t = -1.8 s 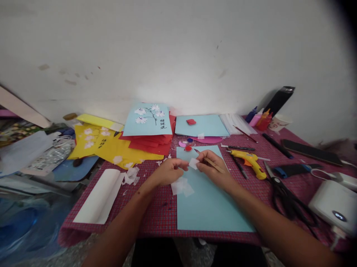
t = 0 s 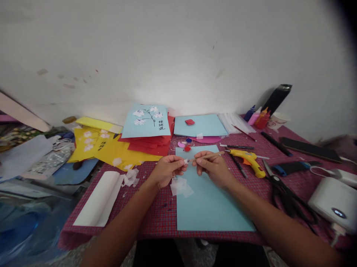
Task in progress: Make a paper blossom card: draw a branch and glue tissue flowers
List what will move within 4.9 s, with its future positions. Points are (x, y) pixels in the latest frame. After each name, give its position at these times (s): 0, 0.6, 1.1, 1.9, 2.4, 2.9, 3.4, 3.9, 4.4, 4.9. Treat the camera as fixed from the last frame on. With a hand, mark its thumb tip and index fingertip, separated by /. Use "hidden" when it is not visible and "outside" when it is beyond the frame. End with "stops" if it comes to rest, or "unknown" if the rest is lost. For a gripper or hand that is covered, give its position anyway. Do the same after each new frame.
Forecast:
wooden-handled brush pen: (206, 157) (205, 158) (205, 156) (203, 157) (201, 162) (194, 173) (196, 171) (207, 156) (204, 158) (204, 159)
white tissue square: (186, 162) (187, 164) (187, 165) (169, 161) hidden hidden hidden hidden hidden hidden
white tissue square: hidden hidden hidden hidden (181, 183) (181, 183) (182, 181) (183, 166) (184, 165) (185, 164)
left hand: (186, 162)/(184, 162) (188, 164)/(186, 165) (189, 165)/(187, 165) (167, 157)/(170, 158) (175, 173)/(176, 175) (172, 189)/(176, 187) (178, 180)/(178, 185) (183, 166)/(179, 166) (185, 164)/(184, 165) (186, 164)/(185, 163)
right hand: (197, 159)/(196, 159) (196, 159)/(197, 163) (196, 158)/(196, 162) (196, 158)/(197, 162) (192, 164)/(195, 173) (186, 179)/(189, 182) (187, 179)/(191, 186) (200, 156)/(202, 161) (195, 159)/(195, 167) (195, 160)/(195, 163)

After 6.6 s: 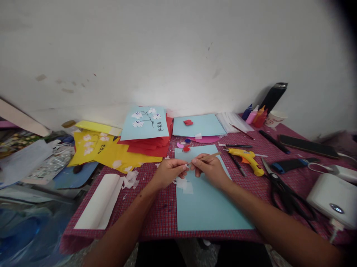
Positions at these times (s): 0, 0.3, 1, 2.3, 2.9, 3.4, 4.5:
wooden-handled brush pen: (202, 159) (202, 159) (202, 158) (195, 172) (200, 166) (203, 163) (204, 157)
white tissue square: hidden hidden (182, 183) (182, 183) (185, 182) (184, 181) (187, 169)
left hand: (189, 167)/(190, 167) (188, 167)/(189, 168) (185, 164)/(185, 167) (182, 172)/(186, 172) (185, 188)/(189, 182) (189, 185)/(192, 185) (187, 163)/(187, 170)
right hand: (193, 159)/(194, 165) (193, 163)/(192, 163) (193, 158)/(194, 165) (189, 178)/(192, 181) (192, 172)/(197, 174) (195, 169)/(200, 170) (195, 157)/(198, 166)

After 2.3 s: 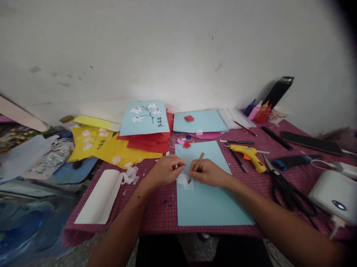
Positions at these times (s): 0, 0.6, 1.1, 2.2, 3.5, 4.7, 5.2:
wooden-handled brush pen: (196, 168) (201, 162) (205, 159) (205, 153) (203, 155) (204, 156) (208, 151)
white tissue square: (182, 179) (185, 178) (185, 177) (188, 165) (188, 163) (188, 164) (167, 156)
left hand: (183, 168)/(186, 168) (185, 184)/(189, 178) (190, 181)/(192, 181) (188, 160)/(187, 166) (189, 162)/(188, 163) (189, 163)/(188, 163) (166, 152)/(168, 152)
right hand: (189, 174)/(193, 178) (193, 168)/(198, 170) (196, 165)/(201, 166) (197, 154)/(199, 162) (194, 158)/(194, 165) (193, 156)/(195, 164) (200, 150)/(202, 156)

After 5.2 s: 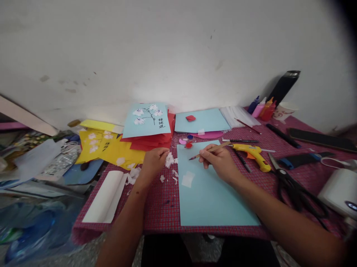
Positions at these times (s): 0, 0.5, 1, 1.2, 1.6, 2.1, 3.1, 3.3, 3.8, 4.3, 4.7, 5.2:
wooden-handled brush pen: (209, 151) (209, 151) (211, 149) (212, 149) (214, 149) (205, 161) (206, 154) stops
white tissue square: (189, 177) (189, 177) (189, 178) (189, 177) (189, 169) (190, 166) (184, 160) (184, 160) (186, 159) stops
left hand: (167, 152)/(170, 153) (171, 157)/(177, 155) (190, 176)/(190, 175) (188, 176)/(189, 178) (188, 167)/(187, 169) (193, 168)/(192, 162) (186, 157)/(184, 158) (186, 157)/(185, 158) (188, 160)/(187, 157) (188, 160)/(188, 159) stops
right hand: (200, 150)/(203, 156) (200, 151)/(203, 158) (203, 149)/(205, 156) (204, 147)/(206, 155) (204, 149)/(200, 148) (194, 164)/(197, 163) (196, 158)/(193, 159) (196, 158)/(193, 159) (197, 154)/(195, 156) (195, 157)/(194, 161) (196, 154)/(197, 162) (196, 155)/(197, 162)

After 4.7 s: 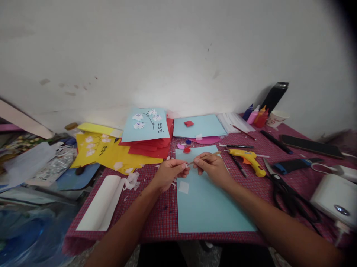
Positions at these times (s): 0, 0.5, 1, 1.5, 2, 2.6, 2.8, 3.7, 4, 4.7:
wooden-handled brush pen: (204, 158) (203, 158) (203, 158) (202, 158) (207, 153) (206, 154) (207, 154) (207, 158) (196, 169) (196, 169)
white tissue square: (186, 165) (187, 166) (187, 167) (185, 165) (168, 159) hidden hidden hidden hidden hidden
left hand: (187, 165)/(188, 165) (188, 166)/(188, 166) (189, 167)/(189, 166) (187, 166)/(187, 165) (168, 156)/(170, 153) (172, 161)/(175, 160) (180, 175)/(183, 175) (181, 188)/(183, 186) (180, 185)/(183, 187) (181, 180)/(183, 178)
right hand: (195, 159)/(195, 166) (194, 160)/(195, 167) (195, 159)/(196, 165) (197, 159)/(195, 164) (202, 153)/(202, 156) (202, 153)/(201, 157) (202, 152)/(202, 157) (200, 156)/(198, 156) (194, 178)/(190, 175) (192, 176)/(191, 174)

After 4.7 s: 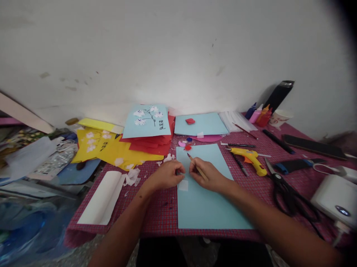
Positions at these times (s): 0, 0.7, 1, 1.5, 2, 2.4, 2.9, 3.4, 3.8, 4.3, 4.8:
wooden-handled brush pen: (197, 167) (195, 170) (197, 169) (202, 161) stops
white tissue square: (184, 185) (184, 184) (185, 176) (188, 168) (188, 169) (187, 170) (187, 170) (188, 168) stops
left hand: (181, 177)/(184, 176) (182, 179)/(183, 181) (184, 172)/(186, 171) (187, 168)/(186, 172) stops
right hand: (193, 174)/(192, 172) (192, 181)/(188, 175) (191, 174)/(191, 172) (193, 167)/(196, 166) stops

